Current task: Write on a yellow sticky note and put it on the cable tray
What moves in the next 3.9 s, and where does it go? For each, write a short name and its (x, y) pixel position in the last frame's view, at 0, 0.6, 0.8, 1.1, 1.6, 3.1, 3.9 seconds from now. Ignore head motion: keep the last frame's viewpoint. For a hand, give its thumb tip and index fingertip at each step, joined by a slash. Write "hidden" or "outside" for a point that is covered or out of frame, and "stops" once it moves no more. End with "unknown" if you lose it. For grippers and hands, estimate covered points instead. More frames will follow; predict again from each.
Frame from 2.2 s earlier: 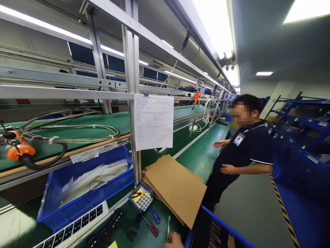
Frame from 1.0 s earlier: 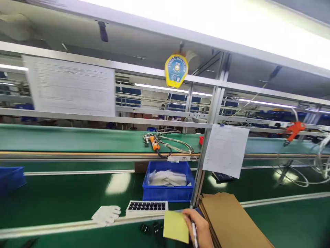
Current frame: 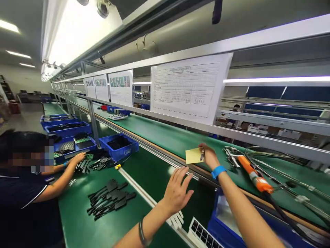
yellow sticky note: (194, 156) (198, 164) stops
clear and black pen: (203, 154) (193, 140) (195, 141) (194, 143) (193, 144) (195, 142) (196, 143)
left hand: (191, 189)/(193, 176) (190, 164)/(193, 160) stops
right hand: (201, 150)/(197, 150) (185, 142)/(186, 146) (185, 148)/(189, 149) (182, 148)/(189, 150) (183, 149)/(189, 151) (184, 148)/(191, 150) (186, 149)/(192, 150)

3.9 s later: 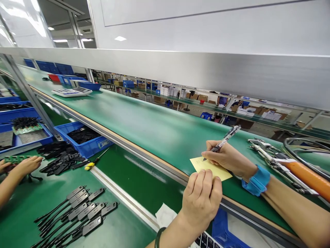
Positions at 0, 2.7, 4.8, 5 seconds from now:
clear and black pen: (223, 143) hidden (210, 133) (212, 130)
left hand: (212, 182)/(218, 179) (205, 182)/(206, 170) (215, 188)/(218, 179) (214, 188)/(218, 178)

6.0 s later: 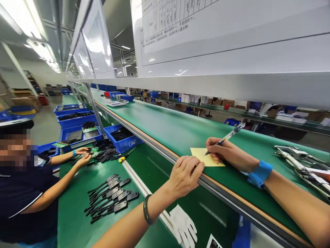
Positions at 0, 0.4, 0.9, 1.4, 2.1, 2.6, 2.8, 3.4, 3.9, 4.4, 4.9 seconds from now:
clear and black pen: (227, 138) (224, 137) (218, 138) (217, 139) (219, 139) (219, 138) (220, 137) (224, 139) (223, 138) (226, 137) (227, 136)
left hand: (201, 176)/(205, 165) (199, 171)/(206, 165) (205, 171)/(206, 168) (204, 168)/(206, 168) (204, 169)/(205, 168) (204, 168)/(205, 169) (204, 168)/(205, 169) (203, 168)/(205, 168) (201, 167)/(204, 168) (202, 168)/(205, 167) (199, 170)/(204, 167)
right hand: (206, 149)/(210, 151) (203, 145)/(207, 147) (199, 147)/(210, 151) (197, 149)/(210, 151) (201, 149)/(211, 151) (202, 149)/(212, 150) (202, 149)/(211, 150) (204, 145)/(215, 149) (204, 146)/(216, 149) (206, 144)/(218, 148) (208, 146)/(217, 147)

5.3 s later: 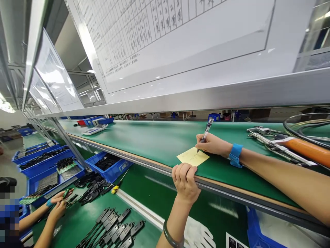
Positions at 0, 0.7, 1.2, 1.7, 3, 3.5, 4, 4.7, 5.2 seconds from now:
yellow sticky note: (193, 158) (193, 157) (194, 159) (194, 158) hidden hidden (213, 159) (195, 158) (195, 159)
clear and black pen: (206, 133) (211, 136) (210, 137) (211, 135) (209, 129) (240, 180) (275, 164) (222, 133) (220, 136)
right hand: (196, 147)/(201, 146) (200, 152)/(210, 149) (199, 154)/(210, 150) (201, 150)/(211, 148) (192, 135)/(196, 139) (239, 166)/(237, 166) (250, 166)/(245, 167) (207, 146)/(216, 147) (204, 150)/(214, 150)

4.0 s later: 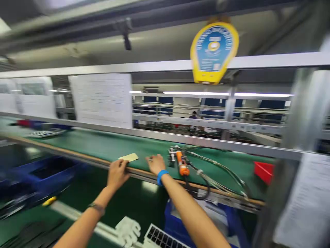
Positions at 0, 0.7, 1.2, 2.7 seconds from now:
yellow sticky note: (129, 158) (127, 160) (127, 161) (113, 189)
clear and black pen: (151, 159) (145, 147) (143, 148) (138, 158)
left hand: (144, 164)/(141, 157) (125, 170)/(127, 165) (122, 172)/(127, 165) (93, 199)/(99, 199)
right hand: (139, 159)/(142, 161) (134, 153)/(141, 154) (131, 155)/(139, 156) (122, 174)/(127, 173)

